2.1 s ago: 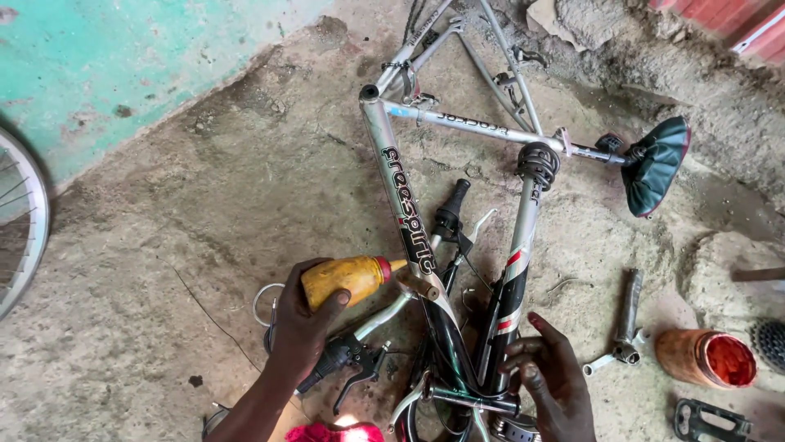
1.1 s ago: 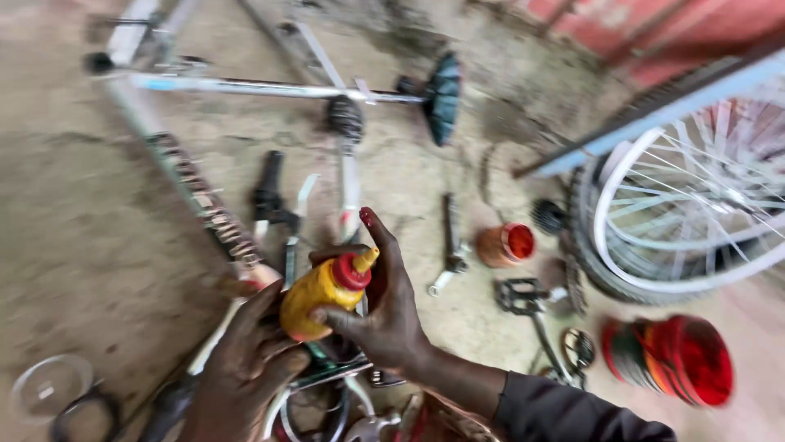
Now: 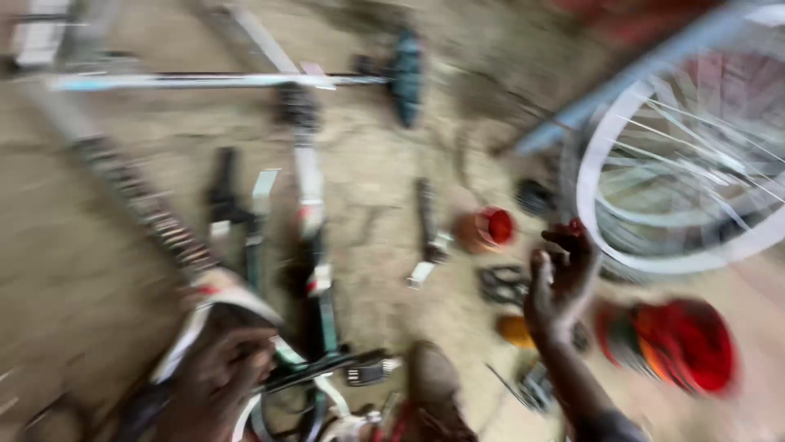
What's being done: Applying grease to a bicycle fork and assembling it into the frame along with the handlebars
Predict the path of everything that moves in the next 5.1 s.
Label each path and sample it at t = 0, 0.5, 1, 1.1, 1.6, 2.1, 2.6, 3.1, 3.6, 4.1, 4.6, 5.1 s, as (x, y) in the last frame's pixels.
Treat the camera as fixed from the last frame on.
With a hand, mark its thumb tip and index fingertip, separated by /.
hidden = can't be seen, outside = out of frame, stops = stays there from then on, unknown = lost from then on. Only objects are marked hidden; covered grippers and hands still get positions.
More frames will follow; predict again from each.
left hand: (260, 365)/(270, 339) (138, 342)/(110, 304) (135, 299)/(158, 294) (158, 305)/(162, 290) (179, 305)/(176, 292) (179, 299)/(172, 282) (172, 303)/(170, 283) (173, 300)/(172, 284) (176, 301)/(174, 286) (179, 303)/(176, 287) (173, 304)/(173, 284) (160, 316)/(154, 298)
right hand: (537, 261)/(567, 230) (193, 344)/(159, 289) (193, 357)/(171, 321) (191, 343)/(175, 312) (100, 325)/(119, 330) (154, 355)/(155, 340) (139, 266)/(153, 252) (147, 302)/(132, 320) (185, 398)/(157, 349) (150, 328)/(156, 330) (220, 246)/(170, 290) (244, 249)/(173, 298)

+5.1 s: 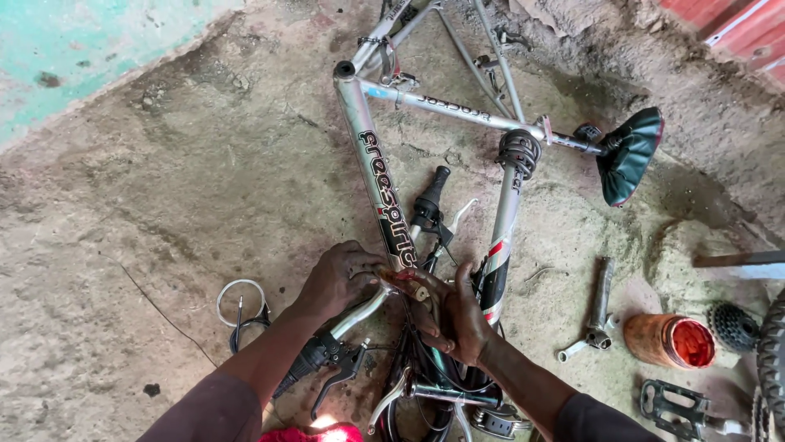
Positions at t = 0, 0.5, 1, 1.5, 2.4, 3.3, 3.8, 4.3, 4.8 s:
left hand: (369, 282)/(371, 267) (369, 282)/(382, 270) (366, 283)/(380, 268) (370, 284)/(380, 269) (376, 277)/(382, 261) (369, 283)/(382, 268) (371, 284)/(382, 268) (371, 287)/(379, 272) (353, 320)/(353, 274)
right hand: (471, 260)/(397, 275) (502, 293)/(417, 298) (479, 312)/(420, 282) (408, 356)/(406, 293) (502, 272)/(425, 279) (413, 310)/(404, 295) (419, 319)/(416, 316) (465, 321)/(434, 301) (473, 332)/(449, 310)

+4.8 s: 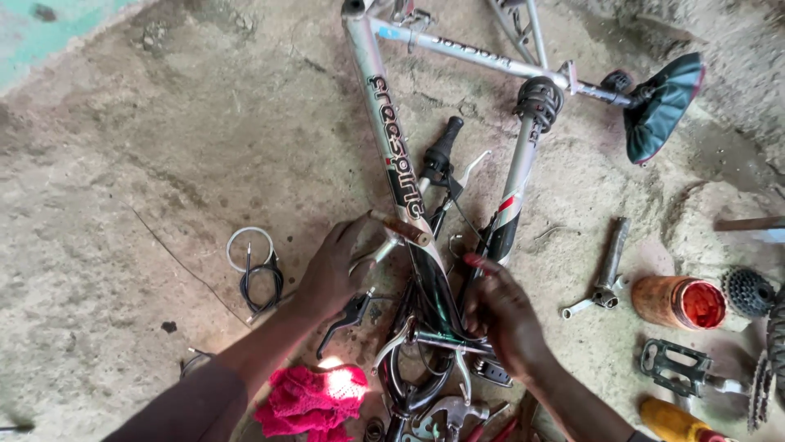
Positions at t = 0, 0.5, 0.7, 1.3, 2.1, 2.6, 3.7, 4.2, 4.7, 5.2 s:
left hand: (368, 263)/(368, 216) (358, 276)/(357, 240) (363, 280)/(362, 245) (365, 285)/(366, 257) (367, 288)/(367, 264) (366, 289)/(366, 266) (366, 289)/(367, 268) (364, 291)/(366, 273) stops
right hand: (491, 280)/(467, 257) (435, 290)/(440, 228) (432, 293)/(437, 233) (432, 287)/(439, 228) (432, 289)/(433, 234) (436, 288)/(437, 231) (441, 295)/(430, 238) (495, 238)/(434, 234) (471, 263)/(436, 238) (430, 294)/(433, 248)

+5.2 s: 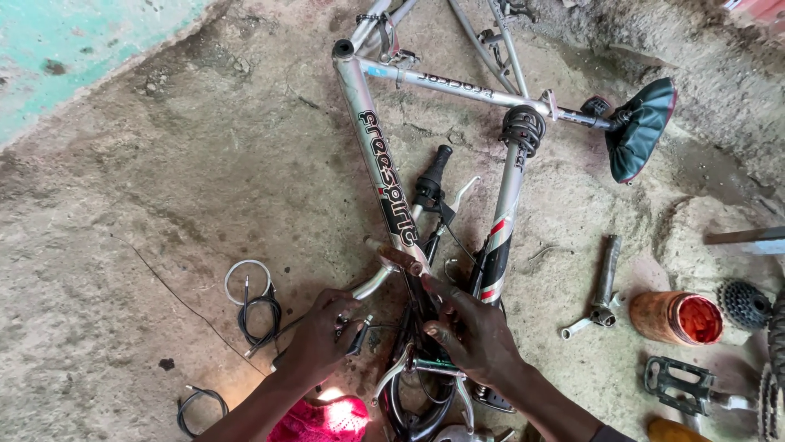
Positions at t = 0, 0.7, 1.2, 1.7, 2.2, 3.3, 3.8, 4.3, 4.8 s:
silver and black bicycle frame with saddle: (509, 184) (509, 184) (509, 184) (509, 184) (522, 185) (550, 180) (529, 143) (485, 62) (449, 65)
silver handlebars with black grips and rusty stem: (386, 269) (390, 277) (404, 271) (397, 277) (381, 289) hidden hidden hidden hidden
left hand: (357, 325)/(358, 307) (345, 310)/(347, 295) (354, 305)/(357, 281) (372, 285)/(371, 274) (366, 304)/(361, 300) (336, 289)/(335, 269) (521, 251)/(495, 289) (457, 281)/(420, 297) outside/(325, 402)
right hand: (424, 328)/(425, 283) (493, 295)/(515, 261) (540, 270)/(500, 273) (545, 268)/(488, 268) (581, 257)/(496, 271) (623, 269)/(512, 257) (573, 271)/(527, 242) (570, 187)/(445, 195) (719, 365)/(638, 241)

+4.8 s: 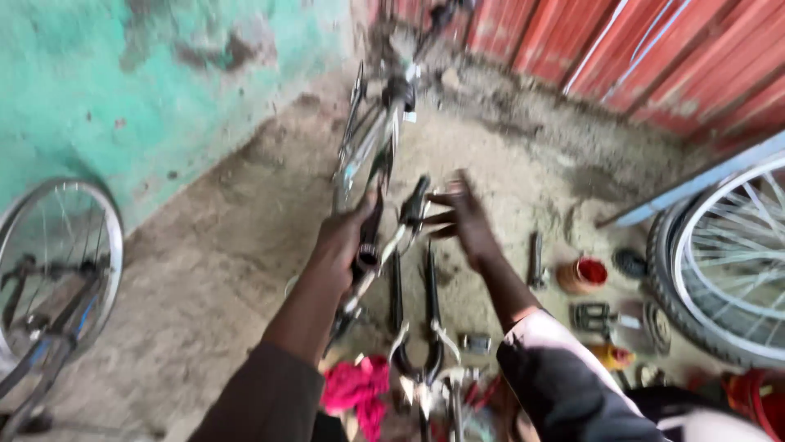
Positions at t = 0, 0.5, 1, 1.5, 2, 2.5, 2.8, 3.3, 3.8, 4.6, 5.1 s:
silver and black bicycle frame with saddle: (388, 141) (358, 133) (350, 112) (340, 121) (346, 125) (345, 127) (346, 124) (346, 131) (349, 132) (357, 124) (360, 128)
silver handlebars with black grips and rusty stem: (383, 260) (383, 260) (358, 234) (397, 226) (398, 123) (327, 143) (299, 183) (312, 195) (331, 194) (335, 168) (344, 185)
black bicycle fork: (417, 350) (417, 350) (417, 350) (409, 322) (400, 288) (388, 243) (396, 250) (403, 239) stops
left hand: (370, 196)/(371, 227) (317, 176)/(351, 209) (292, 161)/(340, 191) (284, 167)/(330, 200) (293, 173)/(345, 206) (294, 181)/(347, 215) (289, 184)/(351, 209) (309, 200)/(339, 216) (311, 200)/(334, 218) (312, 208)/(337, 225) (314, 199)/(339, 218)
right hand: (457, 189)/(457, 183) (443, 317)/(433, 313) (359, 263)/(375, 266) (396, 257)/(422, 242) (395, 143)/(440, 111) (329, 148)/(354, 110) (314, 180)/(328, 130) (352, 157)/(372, 122) (403, 188)/(384, 183) (375, 217)/(391, 195) (375, 259)/(390, 203)

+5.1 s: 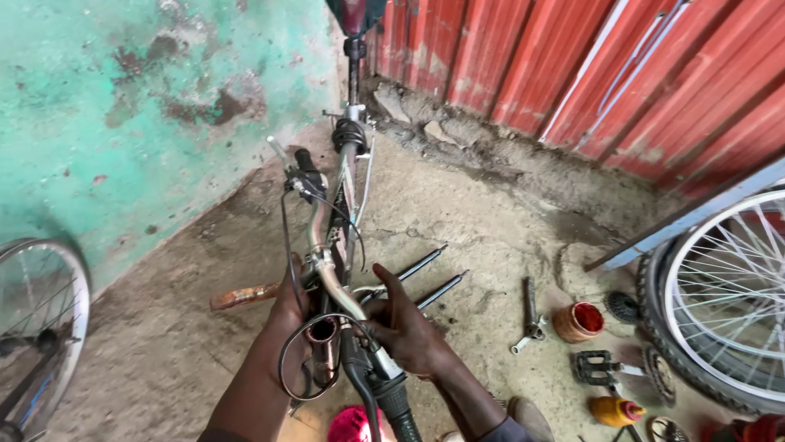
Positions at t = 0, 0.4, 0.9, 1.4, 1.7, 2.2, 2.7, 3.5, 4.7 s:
silver and black bicycle frame with saddle: (345, 184) (336, 200) (341, 201) (337, 200) (332, 195) (335, 195) (325, 173) (313, 166) (297, 167)
silver handlebars with black grips and rusty stem: (324, 265) (318, 270) (308, 286) (308, 283) (305, 272) (322, 267) (317, 218) (305, 197) (287, 190)
black bicycle fork: (399, 298) (393, 300) (388, 304) (394, 322) (407, 335) (445, 346) (432, 360) (447, 380) (449, 383)
left hand: (297, 260)/(323, 276) (292, 272)/(319, 293) (277, 285)/(304, 302) (276, 283)/(302, 294) (276, 273)/(311, 292) (296, 272)/(324, 285) (288, 216)/(329, 218) (262, 220)/(311, 217) (251, 211)/(298, 211)
right hand: (360, 329)/(375, 266) (413, 294)/(411, 291) (367, 315)/(372, 271) (375, 314)/(370, 285) (385, 317)/(386, 302) (421, 336)/(436, 300) (419, 350)/(438, 327) (451, 374)/(483, 322) (457, 379)/(485, 325)

